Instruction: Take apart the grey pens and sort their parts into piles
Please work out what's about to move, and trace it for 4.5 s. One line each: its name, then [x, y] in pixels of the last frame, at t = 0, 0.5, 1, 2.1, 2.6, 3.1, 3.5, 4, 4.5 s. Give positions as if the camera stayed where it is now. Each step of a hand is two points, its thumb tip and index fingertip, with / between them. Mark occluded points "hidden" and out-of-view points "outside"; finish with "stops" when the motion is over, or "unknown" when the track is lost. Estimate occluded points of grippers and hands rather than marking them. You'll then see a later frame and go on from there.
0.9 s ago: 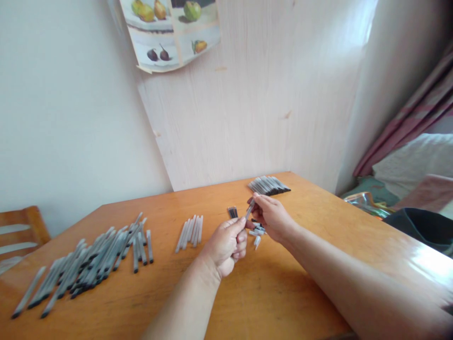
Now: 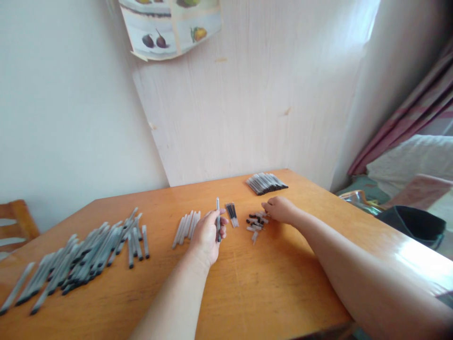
grey pen (barrel): [218, 219] [217, 212] [218, 207] [216, 208] [217, 208] [216, 209] [213, 209] [205, 211] [204, 210]
small black pen end plug: hidden hidden [236, 217] [235, 216] [237, 217] [236, 217] [238, 217] [250, 208] [259, 213]
left hand: [220, 212]/[224, 212] [221, 212]/[219, 208] [223, 208]/[219, 207] [221, 206]/[219, 208] [221, 207]/[218, 209] [222, 206]/[218, 209] [217, 206]/[214, 210] [209, 207]/[207, 210] [207, 206]/[206, 209]
right hand: [262, 205]/[269, 214] [246, 212]/[248, 220] [237, 218]/[239, 227] [237, 218]/[241, 222] [238, 217]/[240, 224] [237, 220]/[240, 221] [240, 220]/[241, 221] [253, 211]/[253, 212] [262, 215]/[261, 216]

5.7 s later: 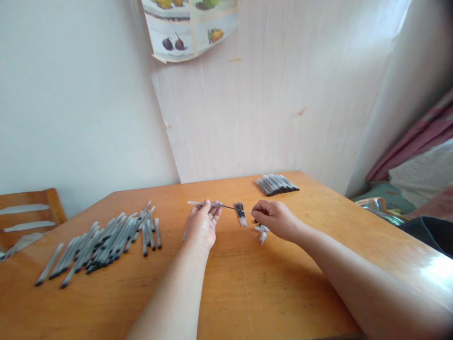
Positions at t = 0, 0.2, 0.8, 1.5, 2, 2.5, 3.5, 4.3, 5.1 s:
grey pen (barrel): [205, 203] [189, 203] [192, 203] [210, 207] [216, 212] [191, 202] [185, 216] hidden [185, 224]
thin black ink refill: [236, 208] [233, 205] [244, 204] [246, 211] [246, 213] [246, 214] [236, 215] stops
left hand: [209, 201]/[208, 203] [194, 200]/[195, 201] [195, 200]/[196, 203] [214, 203]/[212, 208] [221, 209]/[220, 212] [197, 200]/[194, 202] [187, 223]/[184, 220] [197, 214]/[195, 213] [168, 222]/[164, 221]
right hand: [255, 215]/[256, 219] [257, 213]/[257, 217] [260, 210]/[262, 215] [252, 216]/[257, 220] [249, 216]/[254, 221] [250, 217]/[252, 221] [254, 214]/[251, 214] [257, 208]/[254, 208] [259, 207]/[257, 206]

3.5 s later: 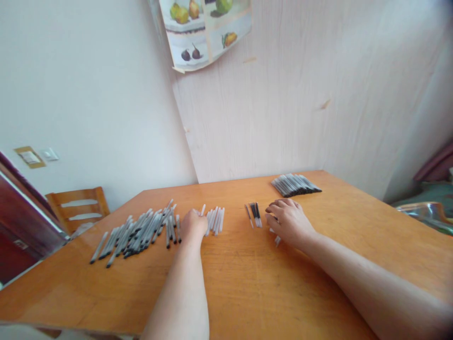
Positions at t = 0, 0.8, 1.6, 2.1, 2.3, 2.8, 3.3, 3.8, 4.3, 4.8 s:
grey pen (barrel): [178, 229] [178, 229] hidden hidden hidden [182, 220] [249, 197] [271, 206] stops
left hand: [204, 221]/[201, 218] [213, 212]/[211, 211] [187, 219]/[183, 217] [181, 227]/[175, 227] [181, 227]/[176, 226] [179, 225]/[174, 227] [241, 205]/[241, 208] [269, 212]/[270, 217] [272, 210]/[272, 220] [269, 209]/[272, 220]
right hand: [269, 215]/[266, 215] [272, 210]/[269, 209] [274, 208]/[272, 207] [274, 207]/[272, 207] [275, 207]/[272, 206] [276, 205]/[272, 205] [278, 193]/[270, 197] [280, 190]/[274, 200] stops

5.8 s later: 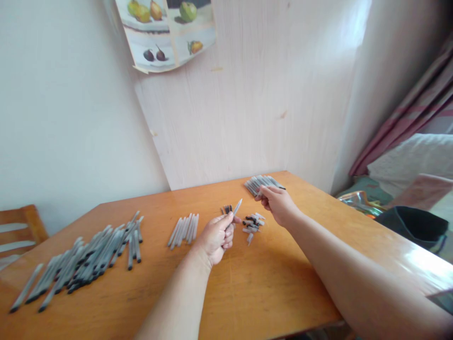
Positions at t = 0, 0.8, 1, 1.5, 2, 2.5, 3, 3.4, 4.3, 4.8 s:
grey pen (barrel): [234, 213] [214, 211] [214, 212] [212, 211] [217, 206] stops
clear pen cap: [258, 196] [259, 209] [259, 210] hidden hidden hidden hidden hidden hidden hidden
left hand: [233, 213]/[239, 221] [215, 210]/[220, 211] [214, 210]/[220, 211] [215, 211]/[219, 210] [223, 208]/[223, 207] stops
right hand: [261, 187]/[260, 194] [258, 209]/[260, 215] [259, 210]/[262, 217] [259, 207]/[261, 212] [232, 218]/[234, 230] [234, 219]/[236, 225] [235, 216]/[237, 225] stops

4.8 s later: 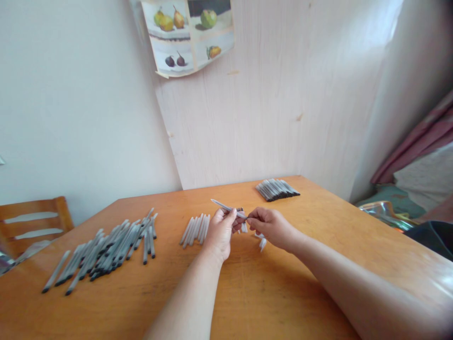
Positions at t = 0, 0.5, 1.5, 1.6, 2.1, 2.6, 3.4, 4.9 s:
grey pen (barrel): [229, 209] [221, 210] [221, 211] [222, 210] [229, 209] [230, 209] [193, 209] [201, 208]
thin black ink refill: hidden hidden hidden hidden [248, 216] [247, 217] [237, 209] [246, 221]
small black pen end plug: [247, 218] [254, 213] [261, 214] hidden hidden hidden hidden hidden
left hand: [238, 210]/[235, 212] [229, 208]/[227, 213] [232, 210]/[230, 213] [233, 210]/[232, 213] [238, 211]/[237, 212] [240, 212]/[237, 212] [201, 206]/[203, 206] [208, 204]/[207, 210]
right hand: [249, 221]/[250, 225] [257, 217]/[256, 219] [263, 217]/[263, 222] [259, 217]/[258, 222] [251, 218]/[252, 221] [250, 220]/[253, 224] [257, 214]/[258, 216] [250, 225]/[253, 226]

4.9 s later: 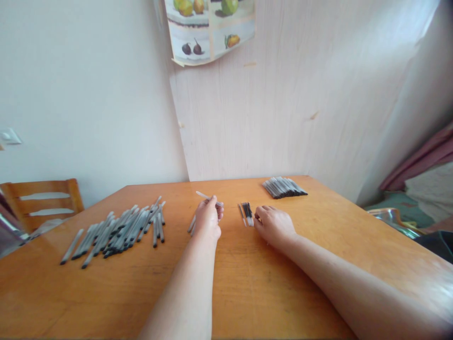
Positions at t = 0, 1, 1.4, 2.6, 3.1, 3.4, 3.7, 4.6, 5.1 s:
grey pen (barrel): [210, 198] [218, 200] [226, 203] [193, 201] [188, 217] stops
grey pen: hidden hidden hidden hidden hidden hidden hidden [133, 229] [239, 216]
left hand: [217, 195]/[216, 201] [224, 201]/[225, 203] [230, 207]/[229, 203] [192, 206]/[191, 205] [184, 222]/[185, 222] [177, 218]/[179, 217] [152, 224]/[152, 221] [149, 218]/[147, 221] [219, 228]/[220, 225]
right hand: [256, 219]/[259, 220] [274, 203]/[273, 207] [275, 202]/[274, 205] [279, 198]/[278, 203] [279, 198]/[278, 203] [279, 198]/[279, 203] [279, 199]/[278, 204] [278, 200]/[279, 206] [267, 198]/[258, 208]

